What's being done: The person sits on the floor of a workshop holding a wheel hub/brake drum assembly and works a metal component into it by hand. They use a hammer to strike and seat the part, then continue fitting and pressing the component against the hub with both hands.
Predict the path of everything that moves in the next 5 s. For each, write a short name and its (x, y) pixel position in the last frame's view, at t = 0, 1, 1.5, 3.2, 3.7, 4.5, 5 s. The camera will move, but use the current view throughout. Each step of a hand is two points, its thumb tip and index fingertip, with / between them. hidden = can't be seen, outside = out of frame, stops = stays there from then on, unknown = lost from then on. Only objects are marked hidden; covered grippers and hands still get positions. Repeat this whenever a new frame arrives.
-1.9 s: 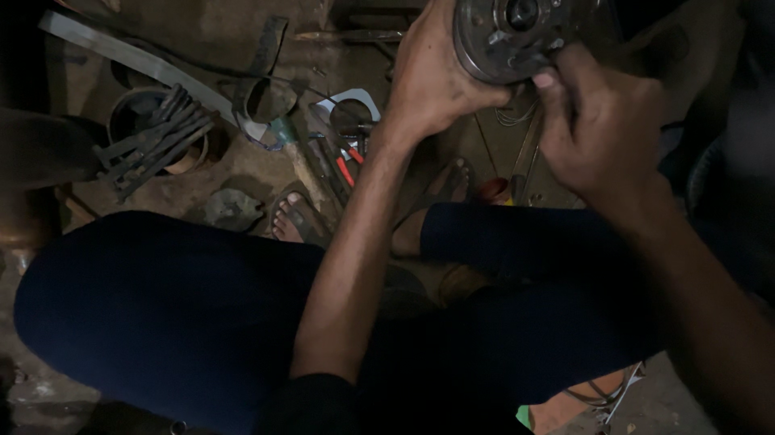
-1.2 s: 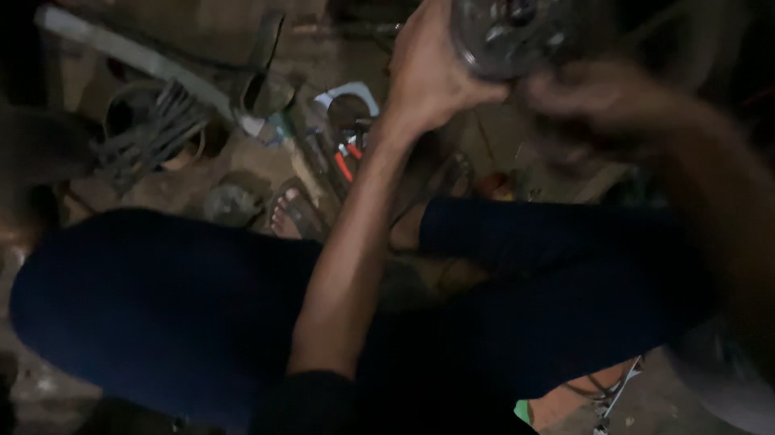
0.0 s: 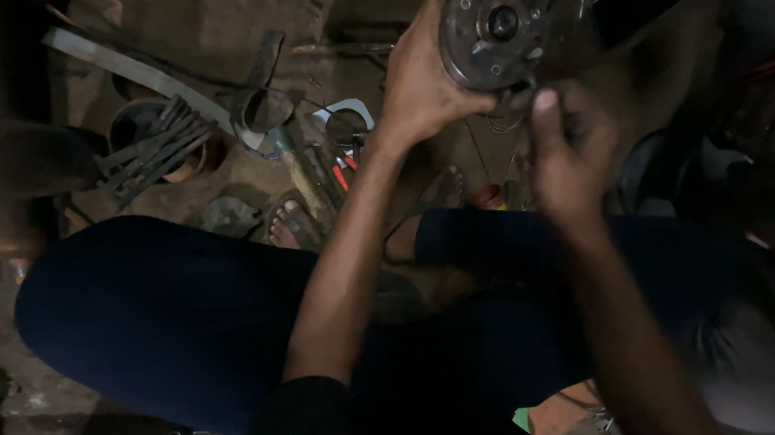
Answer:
round metal hub assembly with studs: (496, 34) (494, 67) (490, 53) hidden (500, 76) stops
thin metal hex key: (530, 87) hidden hidden hidden hidden (582, 27) (612, 31)
left hand: (498, 98)/outside (500, 102)/(474, 38) (495, 101)/(443, 11) (87, 85)/(56, 81) (116, 92)/(80, 84) outside outside
right hand: (541, 92)/(519, 112) (526, 87)/(523, 119) (456, 88)/(426, 125) (508, 172)/(512, 145) (536, 139)/(528, 75) (611, 24)/outside (617, 45)/(620, 22)

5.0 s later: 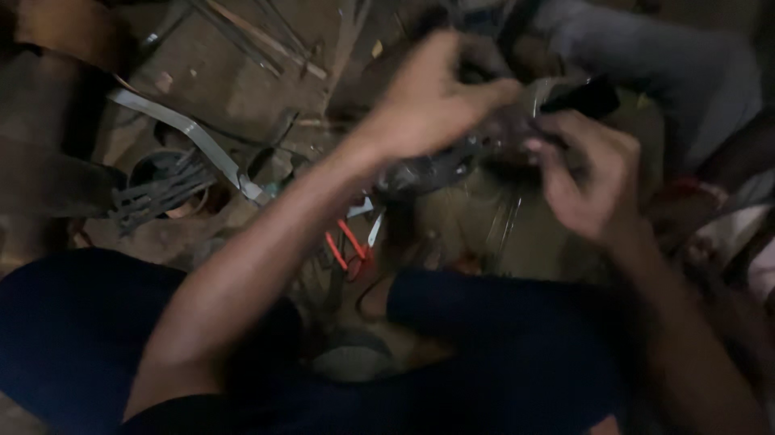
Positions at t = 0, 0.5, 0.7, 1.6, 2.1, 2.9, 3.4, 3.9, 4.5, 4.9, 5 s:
round metal hub assembly with studs: (446, 160) (446, 160) (446, 160) (454, 149) (456, 148) (462, 146) (462, 146) (457, 148) (455, 148) (450, 150) (449, 149)
thin metal hex key: (533, 130) (500, 140) (502, 139) (512, 144) hidden hidden hidden hidden (512, 152) stops
short dark bent metal rod: hidden (443, 95) (453, 104) (475, 116) hidden hidden hidden hidden hidden (469, 124) (467, 121)
left hand: (512, 83)/(496, 54) (471, 109)/(470, 92) (485, 135)/(486, 99) (456, 200)/(471, 99) (460, 200)/(464, 104) (464, 198)/(470, 102) (464, 198)/(468, 103) (458, 200)/(461, 103) (450, 199)/(453, 108) (443, 200)/(466, 115) (442, 199)/(458, 114)
right hand: (537, 141)/(539, 125) (518, 145)/(512, 139) (513, 145)/(513, 143) (501, 150)/(509, 181) (496, 143)/(488, 134) (510, 162)/(516, 165) (547, 143)/(548, 139) (554, 148)/(546, 139) (516, 191)/(543, 182) (500, 131)/(480, 144) (501, 133)/(467, 150)

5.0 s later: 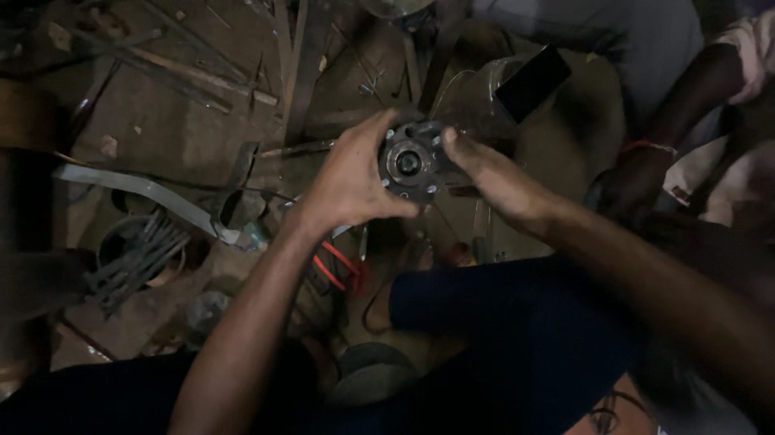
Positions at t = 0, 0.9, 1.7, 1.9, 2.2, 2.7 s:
thin metal hex key: (470, 151) (462, 160) (471, 134) stops
left hand: (418, 210)/(413, 123) (421, 205)/(411, 106) stops
right hand: (459, 134)/(431, 152) (454, 179)/(462, 169) (491, 134)/(494, 129) (489, 135)/(487, 130) (503, 141)/(471, 126) (499, 141)/(480, 132)

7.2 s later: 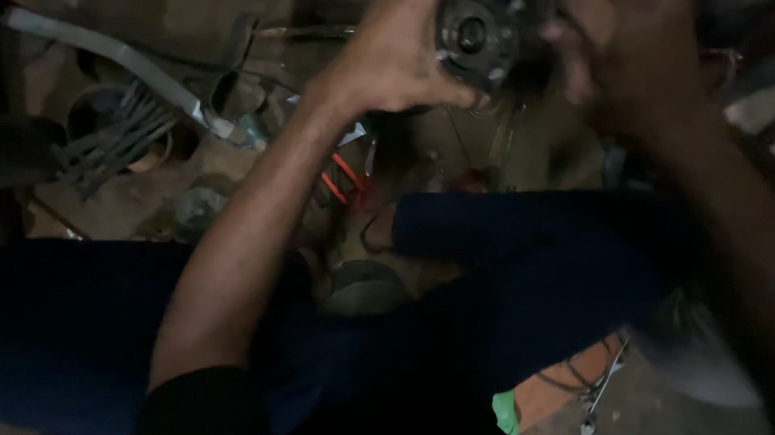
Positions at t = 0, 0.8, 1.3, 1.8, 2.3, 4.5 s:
round metal hub assembly with studs: (476, 39) (475, 50) (474, 50) (465, 39) (465, 51) (450, 49)
short dark bent metal rod: hidden (498, 1) (495, 1) (491, 1) (487, 2) (481, 7)
left hand: (474, 103)/outside (468, 120)/outside (469, 110)/(449, 26) (468, 99)/outside (462, 112)/outside unknown
right hand: (561, 36)/(562, 11) (522, 39)/(520, 17) (549, 40)/(546, 33) (555, 40)/(556, 27) (528, 36)/(550, 14) (574, 11)/(550, 46)

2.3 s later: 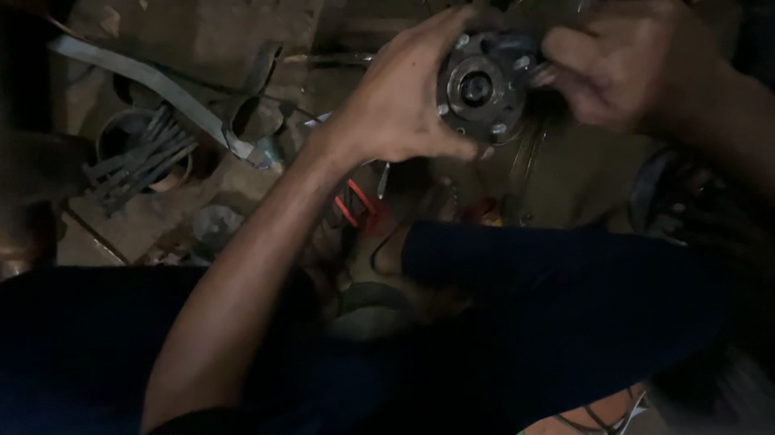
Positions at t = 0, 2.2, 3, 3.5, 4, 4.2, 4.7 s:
round metal hub assembly with studs: (482, 89) (467, 86) (475, 101) (410, 17) (444, 37) (464, 64) (457, 61)
thin metal hex key: (540, 63) hidden hidden hidden hidden hidden (500, 43)
short dark bent metal rod: (506, 42) (500, 47) (484, 50) outside outside (455, 9) (425, 40)
right hand: (548, 76)/(572, 56) (598, 54)/(571, 87) (548, 23)/(522, 44) unknown

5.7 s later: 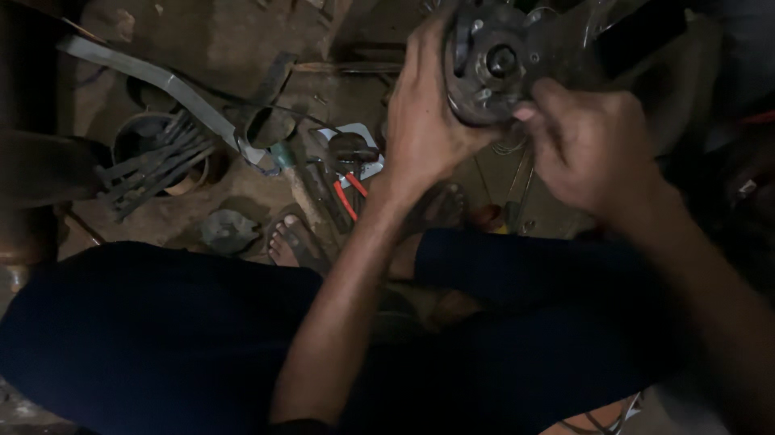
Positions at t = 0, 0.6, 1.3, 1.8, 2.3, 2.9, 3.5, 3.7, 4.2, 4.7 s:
round metal hub assembly with studs: (494, 68) (502, 66) (500, 88) (487, 75) (490, 74) (490, 75) (489, 75) (487, 76) stops
thin metal hex key: (528, 94) (533, 97) (494, 143) (481, 184) (545, 110) (510, 138) (540, 109) (540, 101) (539, 102) (514, 147)
short dark bent metal rod: (461, 46) (464, 45) (459, 73) (448, 59) (463, 49) (462, 51) (460, 54) (459, 56) stops
left hand: (510, 132)/(444, 4) (503, 130)/outside (486, 118)/(452, 16) (486, 100)/(459, 12) (490, 139)/(434, 38) (480, 136)/(435, 45) stops
right hand: (519, 112)/(533, 120) (524, 118)/(530, 163) (475, 148)/(477, 196) (490, 141)/(458, 170) (551, 122)/(555, 118) (516, 159)/(514, 142) (546, 129)/(543, 118) (552, 115)/(551, 106) (550, 129)/(563, 107) (514, 169)/(515, 186)

